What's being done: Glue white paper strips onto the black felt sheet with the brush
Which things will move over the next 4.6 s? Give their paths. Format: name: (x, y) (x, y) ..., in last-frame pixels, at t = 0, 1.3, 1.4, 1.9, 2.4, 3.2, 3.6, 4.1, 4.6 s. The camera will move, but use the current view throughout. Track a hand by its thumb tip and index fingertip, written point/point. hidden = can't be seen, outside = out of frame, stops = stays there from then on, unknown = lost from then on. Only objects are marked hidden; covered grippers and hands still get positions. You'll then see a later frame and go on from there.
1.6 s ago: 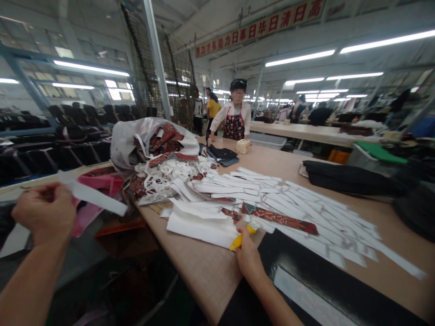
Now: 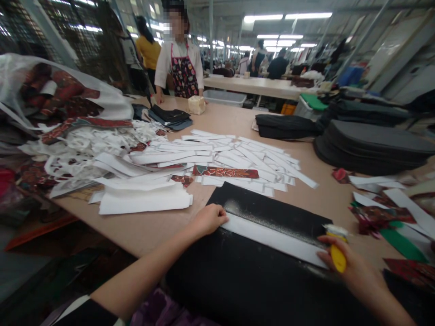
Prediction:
yellow-handled brush: (337, 248) (299, 240) (273, 225) (353, 266) (226, 213) (256, 216) (342, 255) (375, 261) (353, 261)
white strip with red patterned back: (273, 239) (263, 235) stops
left hand: (226, 218)/(224, 220) (234, 228)/(236, 229) (237, 235)/(239, 233) (237, 238)/(239, 232) (251, 254)/(250, 241) (250, 252)/(250, 242) (251, 250)/(251, 241) (322, 256)/(320, 260) (319, 250)/(318, 254)
right hand: (320, 249)/(321, 242) (289, 236)/(281, 220) (275, 224)/(269, 222) (355, 258)/(347, 259) (224, 212)/(226, 214) (257, 217)/(259, 218) (355, 254)/(351, 253) (366, 259)/(359, 243) (348, 265)/(335, 249)

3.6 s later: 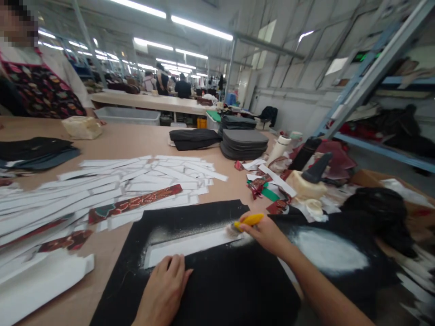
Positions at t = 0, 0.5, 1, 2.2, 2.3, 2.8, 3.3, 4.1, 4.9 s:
yellow-handled brush: (243, 224) (257, 217) (251, 223) (229, 225) (228, 223) (229, 224) (201, 222) (191, 231) (193, 231)
white strip with red patterned back: (196, 244) (196, 244) (196, 244) (102, 192) (95, 189) (142, 177) hidden hidden hidden
left hand: (187, 269)/(185, 259) (238, 232)/(239, 235) (235, 229)/(236, 232) unknown
right hand: (247, 219)/(248, 219) (253, 218)/(249, 210) (250, 228)/(242, 222) (220, 235)/(221, 226) (219, 236)/(221, 226) (219, 237)/(221, 225) (201, 228)/(192, 224) (186, 246)/(180, 240) (189, 242)/(182, 238)

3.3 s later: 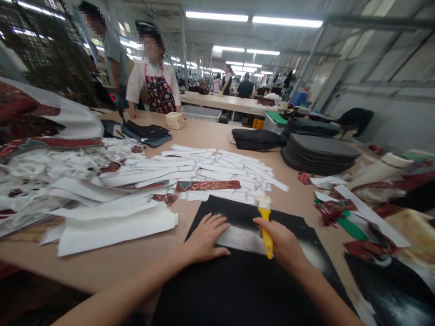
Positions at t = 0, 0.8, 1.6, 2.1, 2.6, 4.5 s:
yellow-handled brush: (266, 225) (250, 229) (251, 230) (243, 226) (230, 230) (176, 224)
left hand: (228, 253)/(231, 227) (227, 240)/(231, 220) (216, 233)/(225, 217) (218, 258)/(221, 251) (219, 258)/(220, 251) unknown
right hand: (265, 232)/(255, 223) (243, 241)/(240, 233) (246, 239)/(240, 232) (238, 228)/(234, 223) (230, 228)/(232, 230) (158, 239)/(164, 223)

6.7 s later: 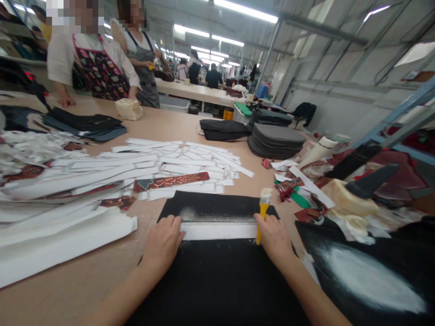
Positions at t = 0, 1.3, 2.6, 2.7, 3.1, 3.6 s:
yellow-handled brush: (262, 216) (181, 223) (282, 218) (284, 220) (285, 220) (273, 224)
left hand: (181, 230)/(181, 229) (214, 254)/(212, 241) (256, 229)/(255, 233) (262, 229)/(260, 232) (262, 226)/(261, 230) (250, 214)/(250, 216)
right hand: (263, 225)/(254, 218) (178, 221)/(180, 222) (279, 220)/(274, 211) (279, 221)/(273, 212) (281, 223)/(273, 215) (270, 226)/(264, 220)

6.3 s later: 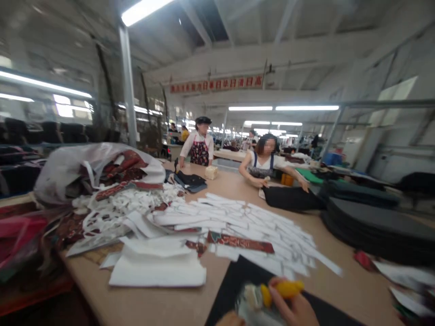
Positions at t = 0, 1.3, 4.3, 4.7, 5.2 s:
yellow-handled brush: (272, 292) outside hidden outside outside
white paper strip: hidden hidden (292, 323) outside outside
left hand: outside outside (237, 265)/(230, 268) (247, 305)/(244, 309) (243, 306)/(242, 311)
right hand: (273, 285)/(269, 285) outside unknown

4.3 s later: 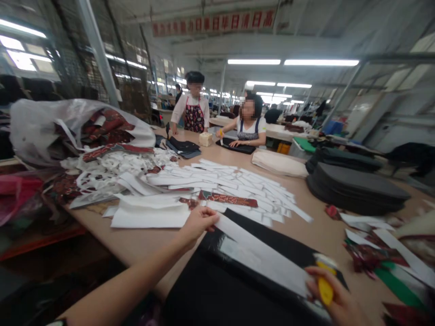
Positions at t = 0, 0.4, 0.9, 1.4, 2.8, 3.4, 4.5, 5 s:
yellow-handled brush: hidden (346, 290) (337, 289) (338, 293) (343, 291) (269, 242) (299, 262) (343, 297)
white paper strip: (262, 255) (275, 272) (270, 272) (267, 269) (264, 267) stops
left hand: (221, 218)/(216, 220) (229, 246)/(227, 248) (226, 247)/(225, 250) (227, 246)/(223, 250) (237, 267)/(239, 262) (251, 287)/(251, 276) (252, 286)/(253, 278) (251, 283)/(252, 275)

